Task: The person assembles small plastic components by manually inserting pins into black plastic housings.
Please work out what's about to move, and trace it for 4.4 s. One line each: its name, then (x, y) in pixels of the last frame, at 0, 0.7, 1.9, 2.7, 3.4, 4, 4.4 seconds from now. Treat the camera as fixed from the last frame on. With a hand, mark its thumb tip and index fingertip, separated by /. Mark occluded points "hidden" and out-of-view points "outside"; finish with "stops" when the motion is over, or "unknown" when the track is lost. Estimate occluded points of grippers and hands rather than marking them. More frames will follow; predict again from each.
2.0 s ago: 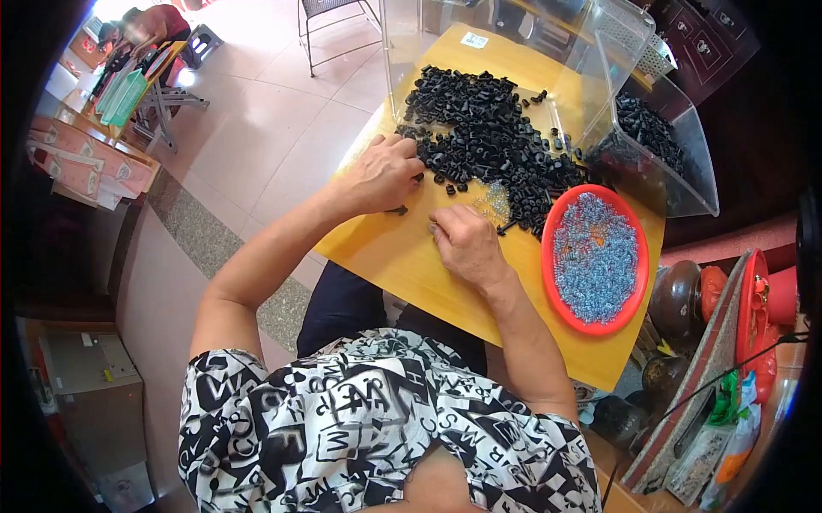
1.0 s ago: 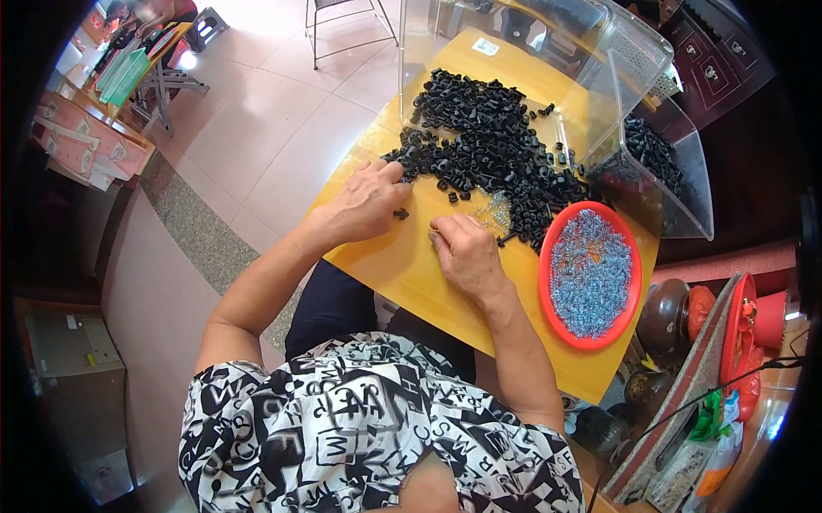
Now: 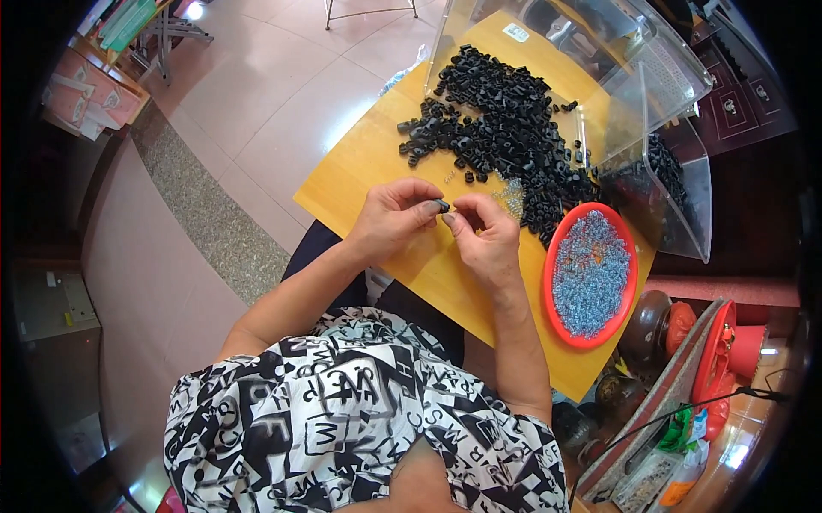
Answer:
black plastic housing: (441, 206) (442, 214) (433, 198) (438, 214) stops
small black plastic cap: hidden hidden (461, 197) (447, 216) (445, 223) (444, 227) hidden
left hand: (435, 206)/(440, 197) (438, 216)/(445, 212) (424, 198)/(431, 194) (433, 214)/(438, 210) (434, 224)/(438, 218) stops
right hand: (452, 216)/(457, 208) (443, 222)/(454, 221) (463, 201)/(462, 196) (451, 221)/(452, 218) (450, 228)/(450, 226) (445, 231)/(444, 218) (445, 225)/(445, 217)

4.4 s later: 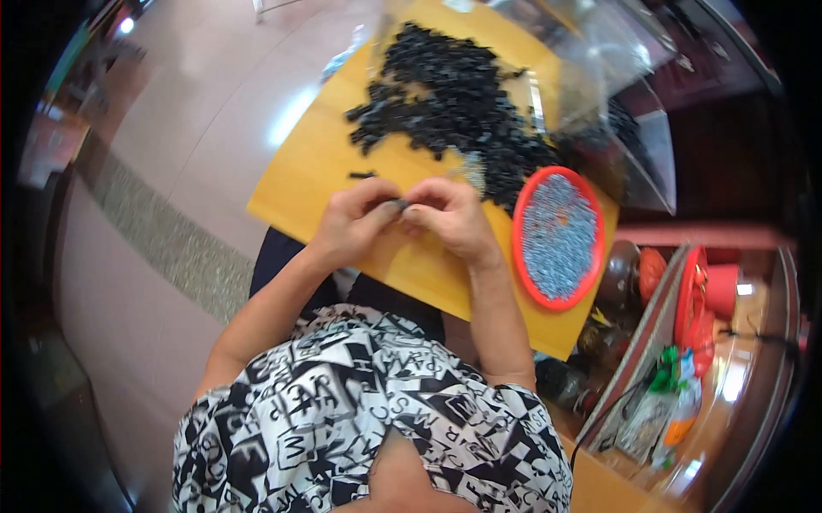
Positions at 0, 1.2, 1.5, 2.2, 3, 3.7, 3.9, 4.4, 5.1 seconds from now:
black plastic housing: hidden hidden hidden hidden (412, 206) (391, 219) (389, 218) (414, 206) (416, 217)
small black plastic cap: hidden hidden hidden hidden hidden hidden hidden (443, 188) (425, 216)
left hand: (399, 211)/(404, 204) (369, 223)/(369, 211) (351, 130)/(356, 116) (375, 133)/(383, 118) (402, 211)/(410, 200) (385, 227)/(393, 211) (385, 224)/(391, 211) (409, 210)/(415, 200) (410, 220)/(417, 214)
right hand: (406, 212)/(405, 204) (392, 154)/(398, 146) (382, 145)/(392, 143) (436, 189)/(430, 169) (427, 206)/(425, 202) (391, 153)/(395, 150) (391, 150)/(388, 142) (445, 190)/(442, 178) (430, 221)/(430, 216)

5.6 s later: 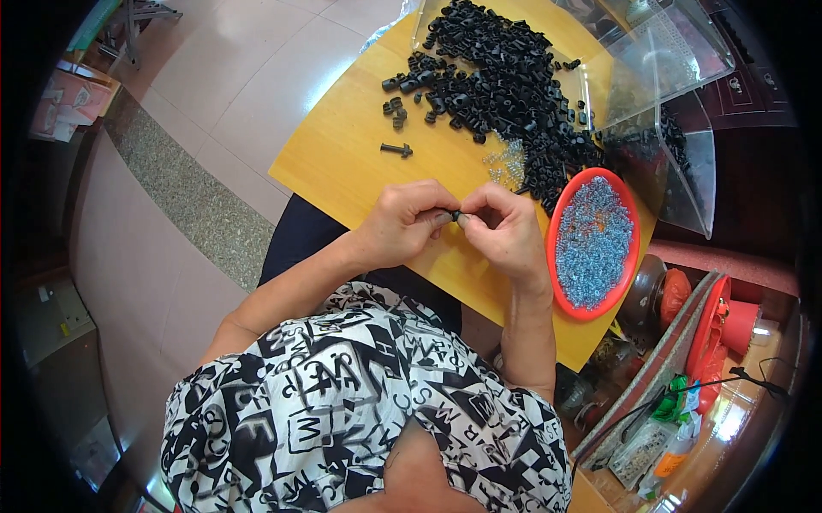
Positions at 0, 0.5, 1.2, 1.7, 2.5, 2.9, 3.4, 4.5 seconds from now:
black plastic housing: hidden hidden hidden hidden hidden (466, 130) (443, 169) (414, 178)
left hand: (443, 214)/(455, 212) (448, 215)/(458, 211) (448, 216)/(458, 199) (446, 221)/(458, 204) (444, 109)/(463, 96) (459, 138)/(458, 125) (434, 168)/(440, 159) (401, 174)/(413, 168)
right hand: (467, 220)/(465, 215) (456, 219)/(459, 210) (626, 165)/(613, 159) (493, 164)/(501, 157) (499, 163)/(508, 149) (489, 164)/(494, 160) (452, 178)/(460, 172) (430, 137)/(430, 132)

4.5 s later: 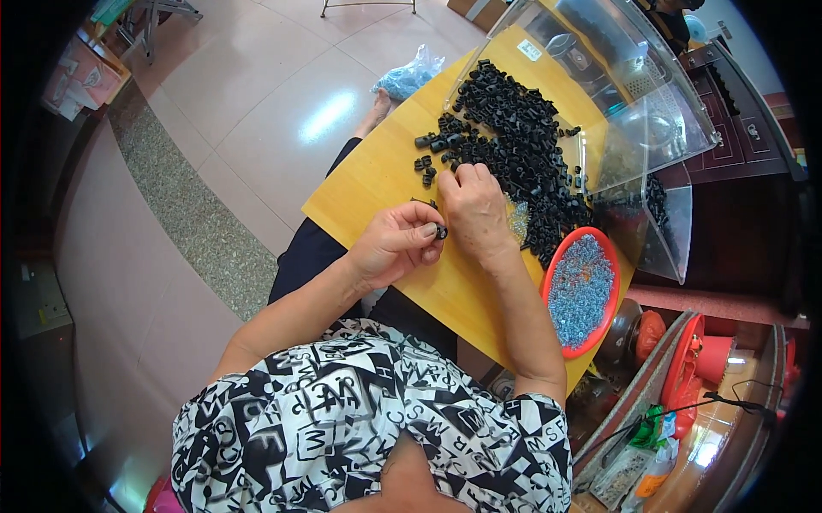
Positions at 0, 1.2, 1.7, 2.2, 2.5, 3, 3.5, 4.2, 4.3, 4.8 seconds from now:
black plastic housing: (441, 232) (464, 237) (462, 246) (460, 254) (463, 250) hidden hidden hidden hidden hidden
small black plastic cap: hidden (473, 243) (467, 250) (466, 258) hidden hidden hidden hidden hidden hidden
black plastic housing: (423, 141) (423, 141) (423, 141) (423, 141) (423, 141) (423, 141) (423, 141) (434, 190) (436, 198) (444, 236)
left hand: (430, 228)/(439, 223) (457, 236)/(461, 230) (460, 246)/(463, 240) (458, 254)/(463, 251) (463, 256)/(468, 252) (457, 257)/(460, 247) (423, 225)/(432, 216) (418, 140)/(417, 130) (416, 144)/(417, 133) (440, 243)/(443, 232)
right hand: (450, 193)/(451, 189) (475, 246)/(479, 243) (472, 253)/(474, 252) (470, 260)/(469, 249) (468, 257)/(469, 247) (670, 224)/(665, 217) (518, 230)/(518, 221) (517, 212)/(518, 208) (517, 217)/(518, 213) (471, 247)/(473, 242)

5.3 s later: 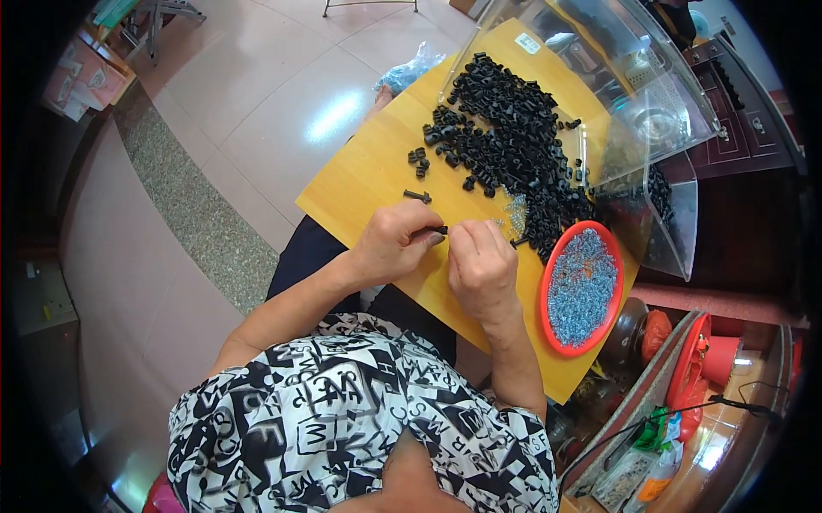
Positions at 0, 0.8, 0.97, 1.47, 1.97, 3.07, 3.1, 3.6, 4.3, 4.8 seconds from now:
black plastic housing: (439, 231) (432, 222) (424, 216) (424, 213) (438, 217) (461, 235) (462, 236) (460, 250) (460, 257) (464, 256)
small black plastic cap: hidden hidden hidden hidden (469, 225) (474, 240) (473, 241) (467, 251) (464, 259) hidden
left hand: (434, 236)/(437, 227) (430, 229)/(433, 221) (423, 223)/(429, 213) (419, 220)/(427, 207) (435, 223)/(442, 213) (452, 235)/(459, 228) (451, 237)/(458, 230) (452, 252)/(458, 247) stops
right hand: (459, 247)/(457, 243) (474, 206)/(474, 189) (454, 182)/(455, 172) (446, 161)/(451, 161) (471, 225)/(469, 216) (479, 246)/(479, 235) (477, 247)/(478, 236) (473, 248)/(474, 246) (465, 261)/(466, 251) (462, 262)/(464, 259)

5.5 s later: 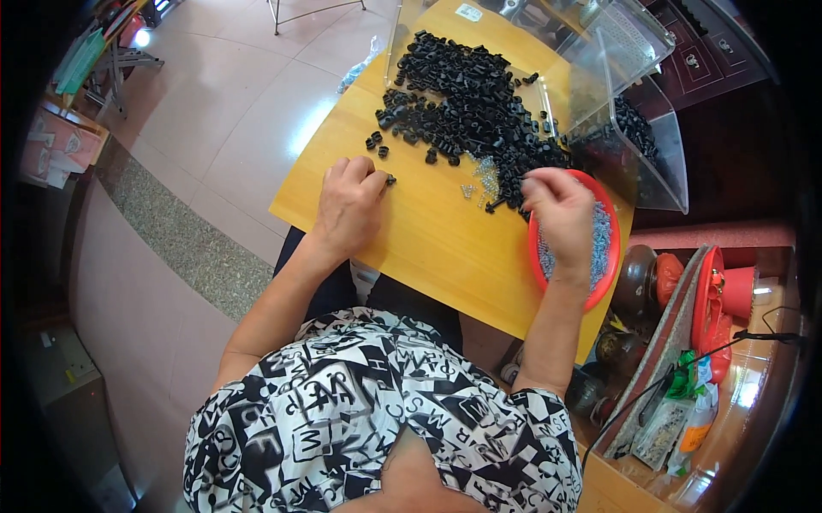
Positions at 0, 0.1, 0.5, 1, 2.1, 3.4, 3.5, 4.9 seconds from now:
left hand: (375, 188)/(382, 181) (375, 191)/(382, 187) (368, 178)/(371, 168) (373, 147)/(380, 133) (418, 159)/(428, 154) (422, 198)/(428, 191) stops
right hand: (529, 181)/(527, 180) (496, 193)/(496, 182) (488, 211)/(491, 206) (484, 207)/(483, 204) (462, 176)/(459, 171) (440, 190)/(439, 191) (441, 188)/(439, 190) (455, 207)/(456, 200)

